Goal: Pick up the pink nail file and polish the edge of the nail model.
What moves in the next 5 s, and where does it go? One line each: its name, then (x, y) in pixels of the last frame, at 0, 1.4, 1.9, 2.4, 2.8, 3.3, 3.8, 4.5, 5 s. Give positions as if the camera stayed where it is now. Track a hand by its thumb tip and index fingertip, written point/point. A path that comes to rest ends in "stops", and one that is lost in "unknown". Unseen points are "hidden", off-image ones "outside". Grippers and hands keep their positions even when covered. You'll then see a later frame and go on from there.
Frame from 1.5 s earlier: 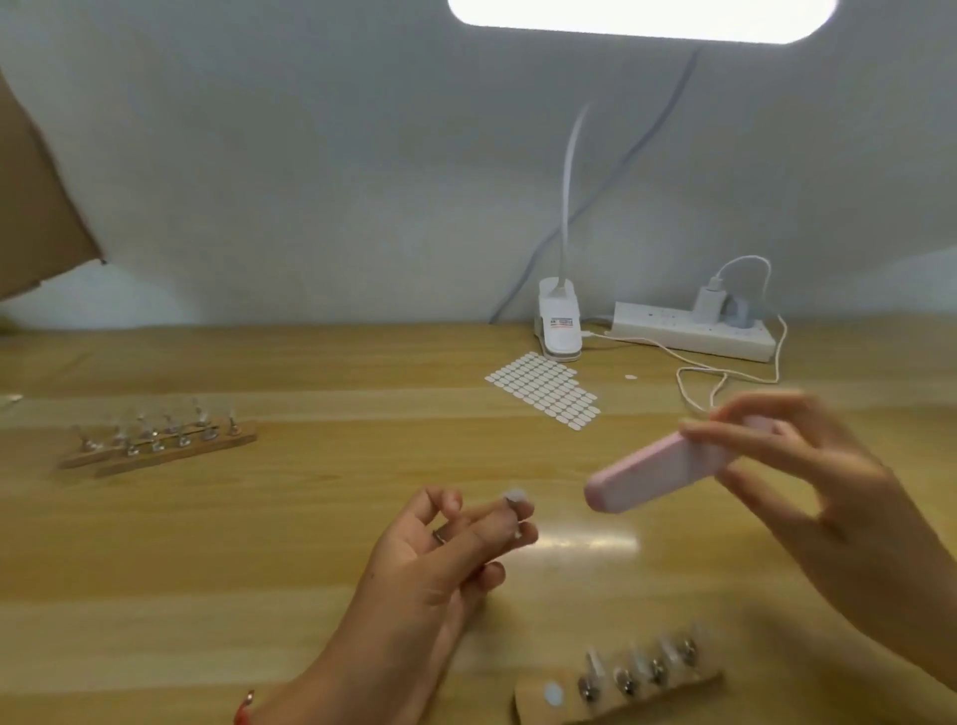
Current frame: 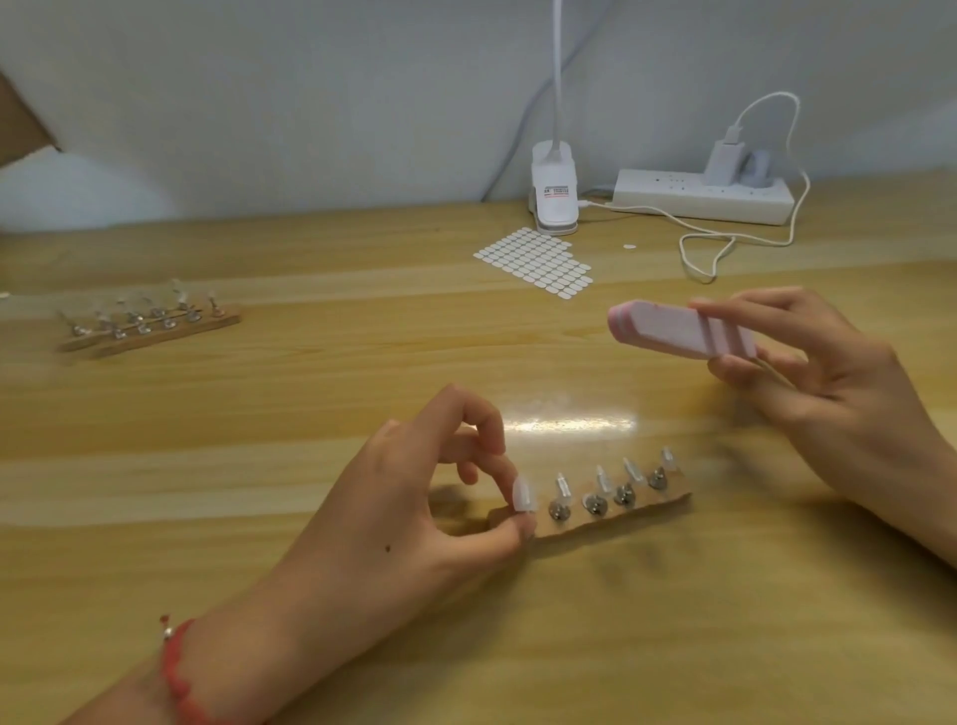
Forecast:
pink nail file: (691, 332) (679, 347) (675, 352) (606, 357) (602, 352) (581, 389) (570, 418) (594, 376) (588, 384)
wooden nail display stand: (595, 510) (559, 459) (565, 472) (556, 470) stops
nail model on metal peg: (523, 501) (493, 488) stops
nail model on metal peg: (561, 501) (538, 451) (543, 479) hidden hidden hidden hidden hidden hidden
left hand: (548, 535)/(505, 458) (570, 477)/(537, 408) (558, 462)/(553, 440) (557, 391)/(482, 347) (545, 389)/(491, 363) (547, 422)/(527, 371) (563, 398)/(501, 374) (540, 416)/(485, 383) (529, 411)/(493, 385)
right hand: (722, 361)/(700, 298) (711, 372)/(684, 315) (708, 374)/(679, 318) (655, 348)/(614, 300) (638, 354)/(602, 305) (631, 364)/(589, 329) (640, 380)/(579, 361) (637, 370)/(594, 330) (639, 369)/(591, 327)

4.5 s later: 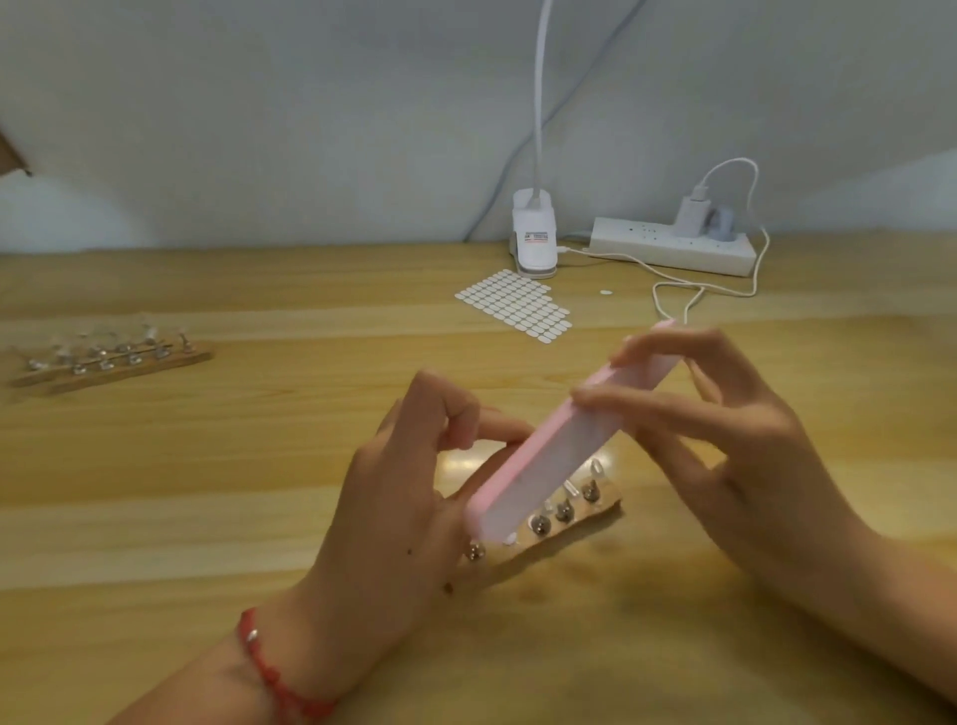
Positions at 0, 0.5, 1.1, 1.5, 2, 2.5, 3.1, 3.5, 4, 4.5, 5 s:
pink nail file: (576, 429) (569, 437) (518, 530) (621, 375) (616, 411) (638, 385) (564, 486) (591, 420) (534, 511) (528, 544) (537, 521)
left hand: (524, 474)/(470, 442) (512, 466)/(477, 443) (547, 462)/(476, 444) (538, 445)/(457, 437) (563, 453)/(478, 427) (552, 456)/(475, 442) (549, 455)/(469, 441) (537, 437)/(468, 441) (535, 438)/(468, 450) (536, 440)/(475, 444) (536, 451)/(487, 473)
right hand: (617, 423)/(575, 385) (619, 422)/(573, 382) (599, 465)/(534, 451) (647, 381)/(631, 317) (626, 407)/(574, 385) (668, 367)/(616, 346) (599, 434)/(539, 433) (635, 390)/(562, 386) (587, 449)/(522, 464) (568, 469)/(517, 468) (603, 439)/(530, 444)

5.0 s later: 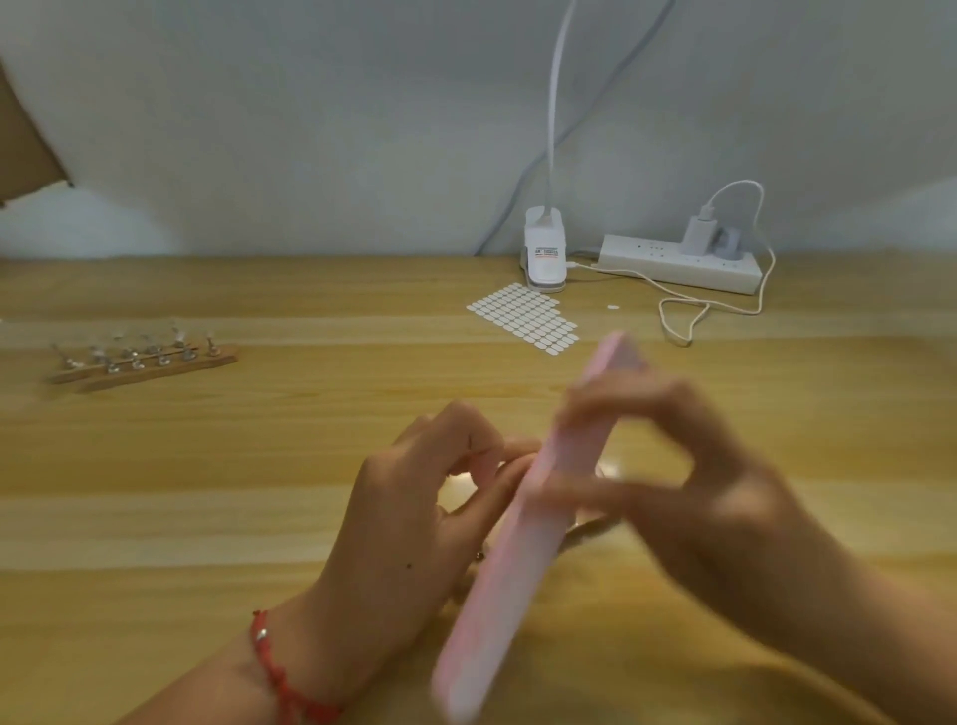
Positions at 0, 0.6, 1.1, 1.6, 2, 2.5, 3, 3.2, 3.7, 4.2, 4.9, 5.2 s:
pink nail file: (540, 520) (517, 556) (649, 377) (630, 396) (595, 466) (579, 471) (586, 434) (528, 544) (514, 560) (595, 409) (513, 562) (515, 562)
nail model on metal peg: hidden hidden (521, 427) (546, 433) (539, 434) hidden hidden hidden hidden hidden hidden hidden
left hand: (540, 453)/(494, 470) (534, 450)/(479, 466) (524, 424)/(441, 415) (537, 448)/(450, 427) (527, 458)/(439, 417) (540, 473)/(462, 442) (551, 481)/(452, 446) (553, 480)/(453, 444) (553, 476)/(451, 448) (531, 462)/(445, 448) (525, 462)/(451, 456) (526, 463)/(453, 460)
right hand: (604, 445)/(535, 448) (573, 485)/(501, 507) (683, 377)/(677, 316) (670, 386)/(630, 357) (619, 440)/(554, 438) (614, 427)/(557, 432) (641, 408)/(597, 374) (577, 477)/(523, 489) (569, 478)/(508, 492) (639, 400)/(611, 358) (552, 499)/(506, 499) (552, 494)/(503, 504)

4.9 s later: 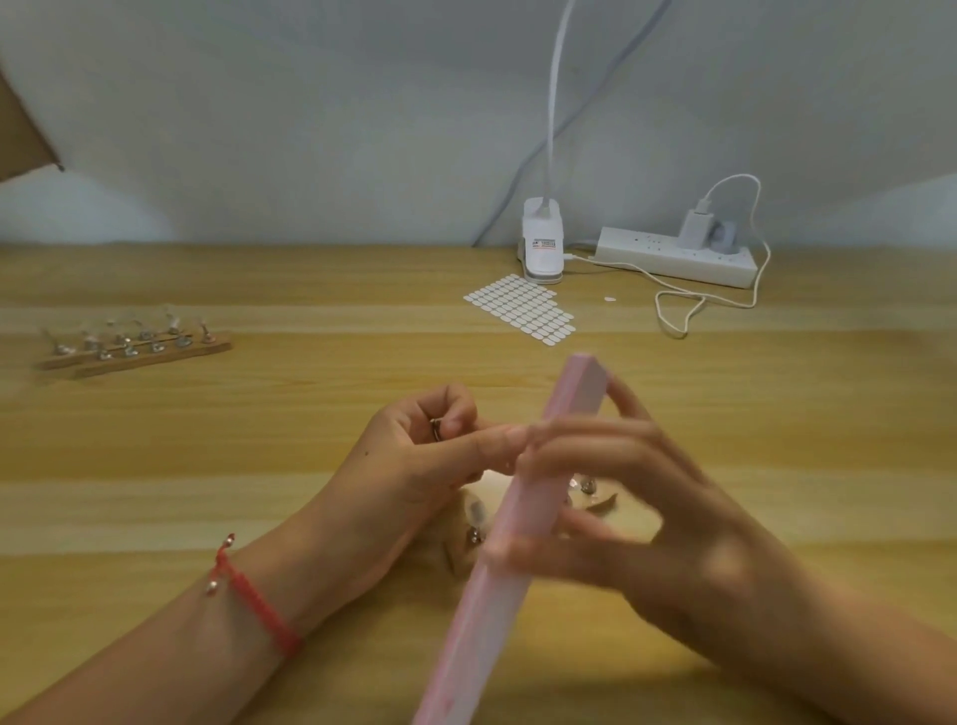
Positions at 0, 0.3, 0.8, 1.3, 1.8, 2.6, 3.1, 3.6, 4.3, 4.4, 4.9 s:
pink nail file: (511, 547) (513, 547) (549, 473) (576, 428) (536, 490) (502, 557) (523, 482) (627, 374) (559, 458) (515, 534) (527, 508)
nail model on metal peg: hidden hidden (536, 430) (536, 416) (538, 426) hidden hidden (512, 401) hidden hidden hidden
left hand: (524, 448)/(451, 442) (525, 449)/(453, 446) (532, 452)/(448, 441) (518, 438)/(442, 437) (538, 451)/(453, 439) (559, 480)/(458, 443) (533, 458)/(446, 433) (512, 433)/(436, 411) (533, 465)/(463, 447) (532, 462)/(466, 449) (537, 460)/(469, 455)
right hand: (550, 485)/(505, 486) (550, 481)/(502, 490) (597, 431)/(556, 409) (614, 409)/(576, 383) (570, 452)/(537, 428) (535, 496)/(493, 482) (590, 426)/(549, 398) (659, 373)/(658, 312) (620, 407)/(571, 390) (576, 458)/(517, 468) (589, 436)/(545, 426)

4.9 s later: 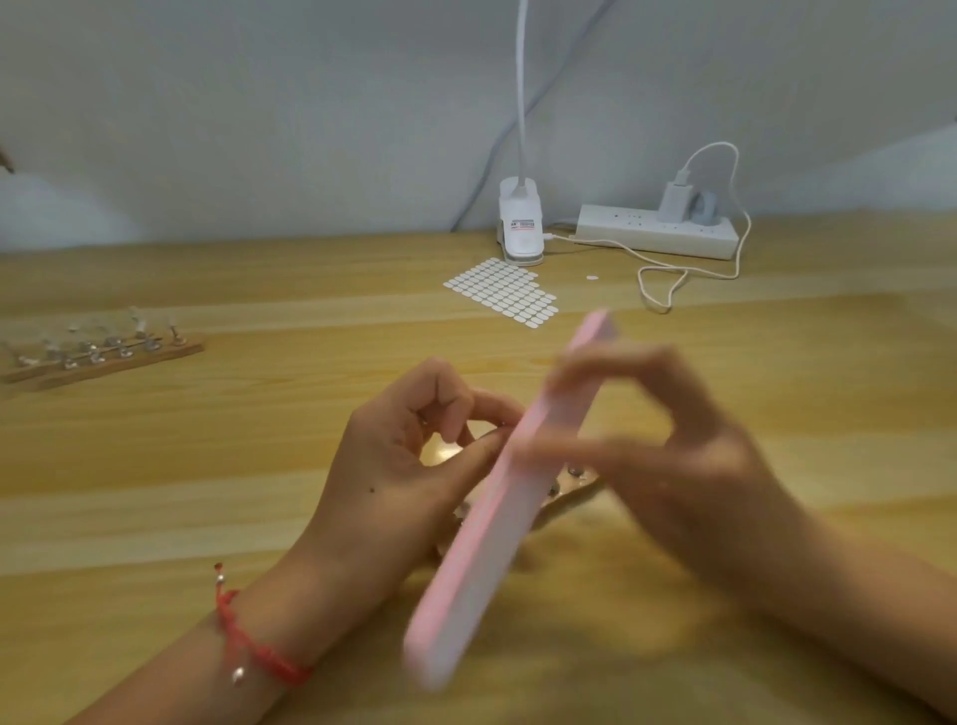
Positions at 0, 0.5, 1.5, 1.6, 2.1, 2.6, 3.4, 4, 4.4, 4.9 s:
pink nail file: (511, 493) (633, 254) (618, 348) (586, 396) (608, 350) (559, 410) (493, 517) (712, 273) (590, 409) (649, 345)
nail model on metal peg: hidden (507, 394) (533, 411) hidden hidden hidden hidden (515, 400) (523, 410) (492, 386)
left hand: (518, 443)/(447, 443) (508, 412)/(427, 409) (534, 440)/(432, 433) (541, 449)/(440, 439) (512, 430)/(427, 448) (523, 432)/(434, 450) (524, 440)/(431, 451) (504, 424)/(417, 440) (506, 409)/(441, 424) (484, 389)/(409, 388)
right hand: (571, 416)/(526, 408) (654, 317)/(651, 238) (647, 332)/(597, 317) (613, 374)/(559, 363) (649, 330)/(585, 320) (601, 379)/(527, 393) (537, 464)/(469, 467) (748, 279)/(729, 233) (625, 392)/(575, 376) (681, 339)/(636, 312)

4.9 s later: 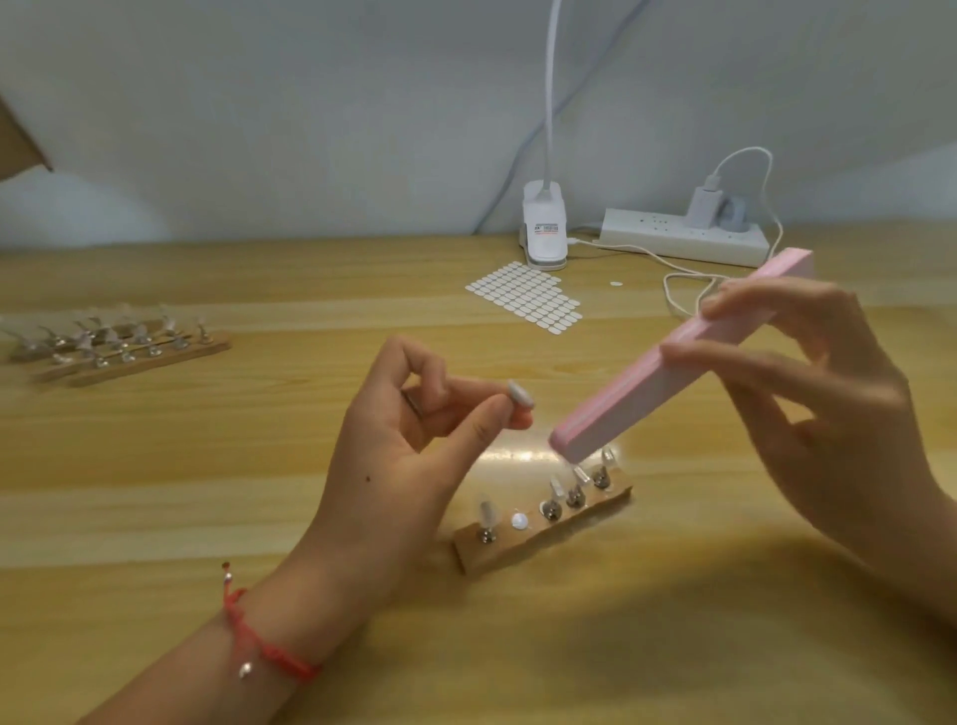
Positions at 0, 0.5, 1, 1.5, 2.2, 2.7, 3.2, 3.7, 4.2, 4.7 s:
pink nail file: (680, 357) (702, 325) (693, 332) (719, 304) (645, 379) (584, 423) (581, 408) (587, 412) (578, 443) (583, 405)
nail model on metal peg: (519, 396) (522, 448) (514, 501) stops
nail model on metal peg: (553, 502) (553, 502) (553, 502) (563, 507) (490, 383) hidden hidden hidden (546, 398) hidden
left hand: (512, 399)/(437, 397) (553, 475)/(484, 401) (557, 524)/(547, 446) (578, 515)/(570, 469) (498, 405)/(417, 353) (547, 434)/(477, 374) (559, 437)/(495, 397) (551, 434)/(494, 391) (531, 423)/(451, 392) (565, 423)/(473, 398)
right hand: (714, 351)/(669, 324) (726, 346)/(717, 293) (721, 353)/(707, 299) (720, 329)/(774, 246) (669, 400)/(628, 320) (607, 442)/(550, 384) (605, 427)/(553, 360) (602, 427)/(552, 364) (594, 453)/(538, 386) (605, 423)/(555, 358)

